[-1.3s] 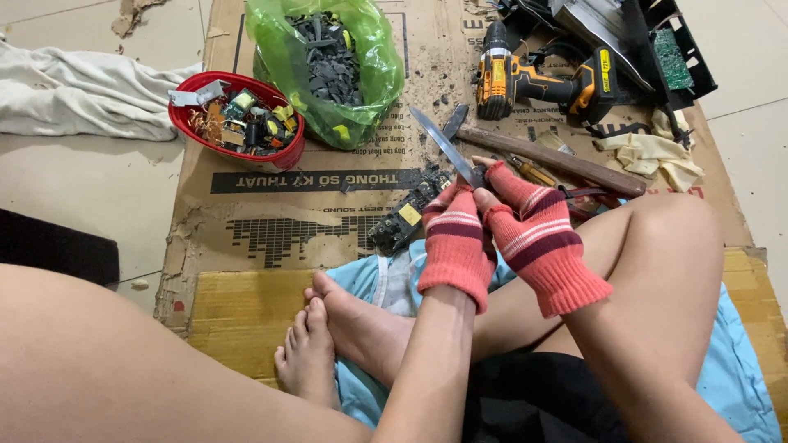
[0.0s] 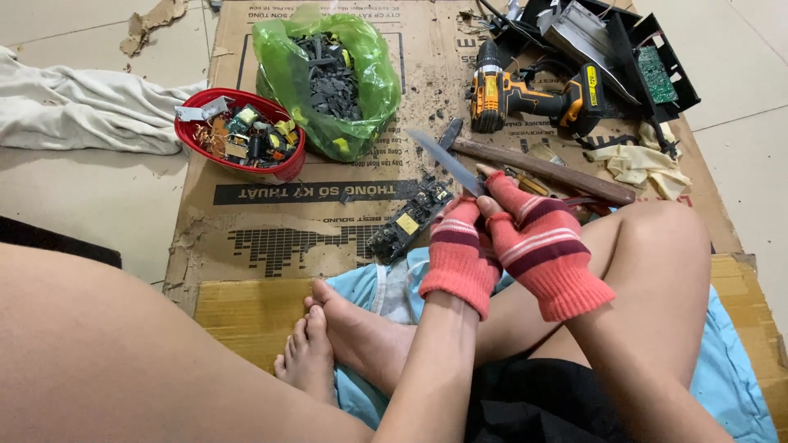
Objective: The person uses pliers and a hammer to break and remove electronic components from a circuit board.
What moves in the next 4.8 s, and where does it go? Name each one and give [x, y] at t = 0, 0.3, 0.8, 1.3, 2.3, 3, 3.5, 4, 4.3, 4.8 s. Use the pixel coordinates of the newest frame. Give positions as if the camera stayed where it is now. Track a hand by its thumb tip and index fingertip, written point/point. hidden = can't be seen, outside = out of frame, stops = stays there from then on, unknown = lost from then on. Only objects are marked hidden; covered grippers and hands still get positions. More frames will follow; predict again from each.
yellow-handled knife: [470, 183] [471, 177] [502, 152] [471, 181] [491, 155] [466, 181] [482, 167] [476, 168] [485, 153] [490, 195]
small round dark component: hidden hidden [467, 178] hidden hidden [460, 180] [474, 171] [462, 180] [456, 185] [446, 193]
left hand: [482, 187]/[483, 180] [480, 185]/[471, 175] [456, 175]/[470, 167] [447, 177]/[463, 185] [452, 170]/[474, 196] [441, 179]/[444, 180] [468, 177]/[467, 167] [463, 173]/[456, 167] [485, 167]/[475, 167] [437, 198]/[434, 195]
right hand: [487, 208]/[485, 183] [488, 206]/[487, 178] [510, 169]/[511, 132] [477, 203]/[472, 163] [496, 186]/[491, 162] [480, 203]/[467, 170] [487, 201]/[478, 162] [480, 205]/[470, 162] [488, 180]/[485, 161] [497, 208]/[496, 192]

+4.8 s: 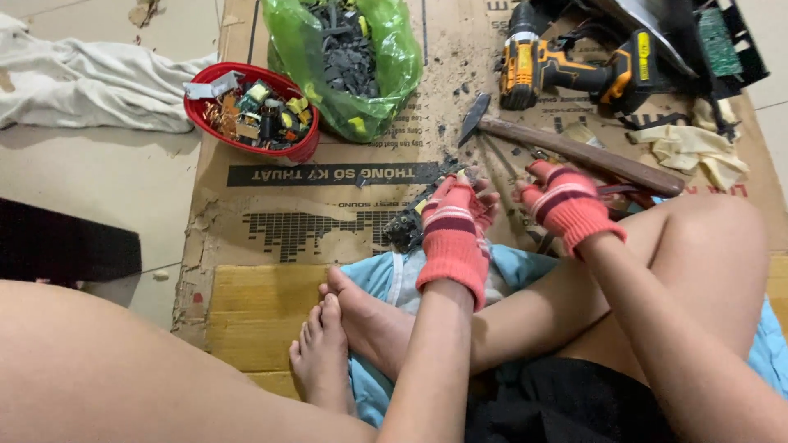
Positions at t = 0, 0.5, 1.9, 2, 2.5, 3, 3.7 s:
long dark circuit board: [416, 214] [416, 214] [416, 214] [416, 214] [415, 208] [389, 193] [405, 218]
wooden-handled screwdriver: [545, 154] [545, 154] [531, 171] [533, 172] [531, 183] stops
left hand: [461, 180]/[458, 176] [451, 217]/[460, 218] [417, 200]/[405, 199] [430, 212]/[414, 211] [416, 230]/[390, 224] [373, 197]/[341, 188] [386, 233]/[363, 199]
right hand: [526, 190]/[526, 172] [533, 166]/[543, 153] [559, 157]/[557, 165] [555, 158]/[560, 164] [543, 168]/[550, 181] stops

